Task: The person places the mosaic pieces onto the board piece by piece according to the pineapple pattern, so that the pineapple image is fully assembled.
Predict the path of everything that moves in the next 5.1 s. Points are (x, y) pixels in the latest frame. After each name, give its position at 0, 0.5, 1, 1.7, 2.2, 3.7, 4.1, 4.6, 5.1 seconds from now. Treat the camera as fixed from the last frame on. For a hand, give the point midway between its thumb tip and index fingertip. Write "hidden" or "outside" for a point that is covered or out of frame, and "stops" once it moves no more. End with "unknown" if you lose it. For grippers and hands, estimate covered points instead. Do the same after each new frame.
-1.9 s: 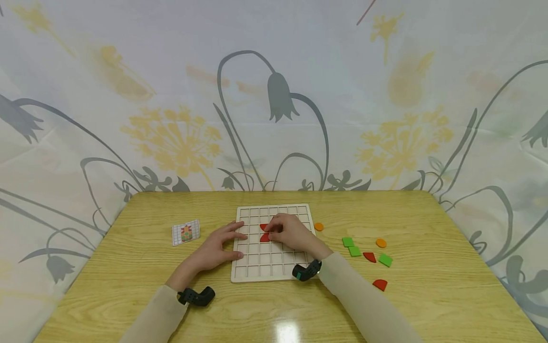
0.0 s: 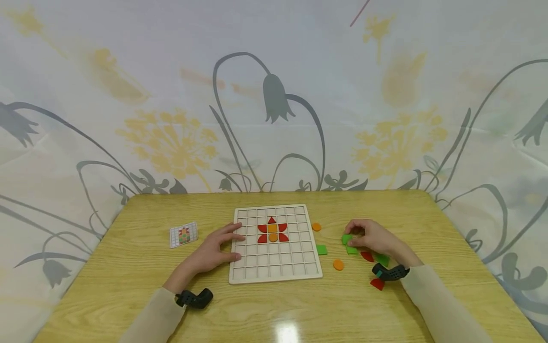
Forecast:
green square tile: (347, 239) (346, 229) (327, 231) (280, 248) (274, 248) stops
right hand: (347, 238) (347, 225) (329, 230) (283, 248) (277, 249) (346, 230) (367, 232) (374, 239) (373, 237)

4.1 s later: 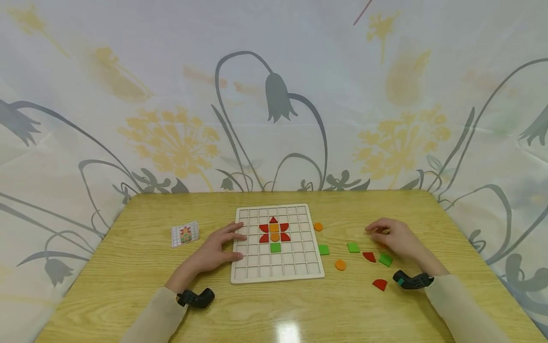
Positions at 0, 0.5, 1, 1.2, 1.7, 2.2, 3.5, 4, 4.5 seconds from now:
orange round tile: (380, 244) (379, 242) (377, 241) (377, 240) (377, 239) (377, 230) (291, 248) (287, 246) (286, 247)
right hand: (369, 233) (376, 239) (375, 237) (375, 237) (374, 238) (373, 229) (291, 249) stops

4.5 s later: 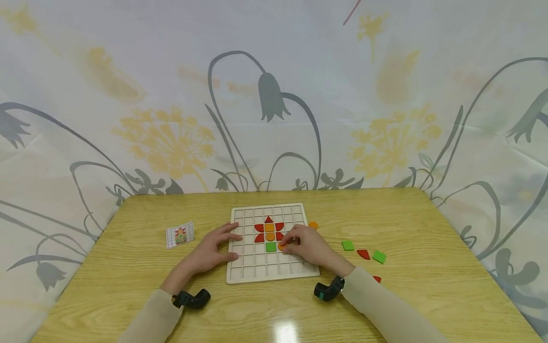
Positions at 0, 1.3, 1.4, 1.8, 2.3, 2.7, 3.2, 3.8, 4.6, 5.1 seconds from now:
orange round tile: (313, 225) (313, 225) (313, 225) (313, 226) (313, 226) (314, 228) (316, 225) (307, 225) (268, 244) (262, 248)
right hand: (284, 248) (315, 220) (315, 220) (315, 224) (315, 226) (314, 227) (316, 224) (308, 224) (271, 243) (263, 248)

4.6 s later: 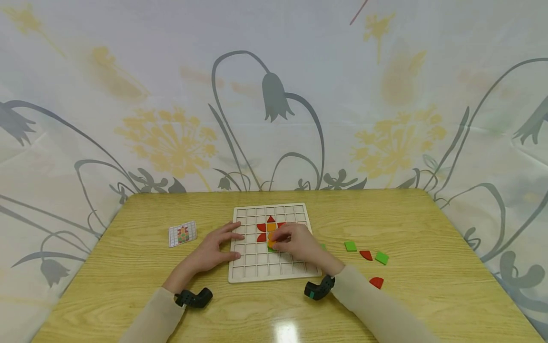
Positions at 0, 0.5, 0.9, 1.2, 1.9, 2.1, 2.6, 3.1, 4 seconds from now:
orange round tile: (337, 262) (337, 262) (337, 262) (337, 262) (337, 262) (337, 262) (337, 262) (335, 262) (330, 252)
right hand: (274, 243) (265, 248) (264, 249) (264, 246) (304, 237) (318, 241) (334, 261) (334, 263) (330, 249)

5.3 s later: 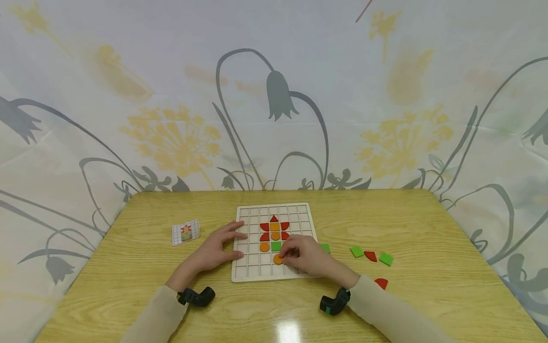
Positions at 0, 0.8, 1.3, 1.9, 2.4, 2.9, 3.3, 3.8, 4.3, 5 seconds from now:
green square tile: (325, 248) (325, 248) (325, 248) (325, 248) (325, 248) (324, 249) (326, 246) (325, 238) (311, 245) (290, 256)
right hand: (283, 259) (281, 258) (284, 256) (326, 239) (332, 247) (327, 248) (329, 245) (328, 237) (313, 243) (294, 253)

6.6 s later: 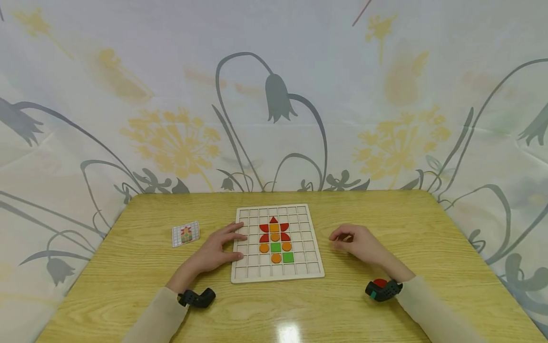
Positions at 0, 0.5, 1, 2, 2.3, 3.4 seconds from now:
green square tile: (355, 252) (355, 252) (355, 251) (343, 242) (330, 244) (264, 259)
right hand: (333, 241) (353, 246) (353, 250) (344, 238) (332, 241) (266, 258)

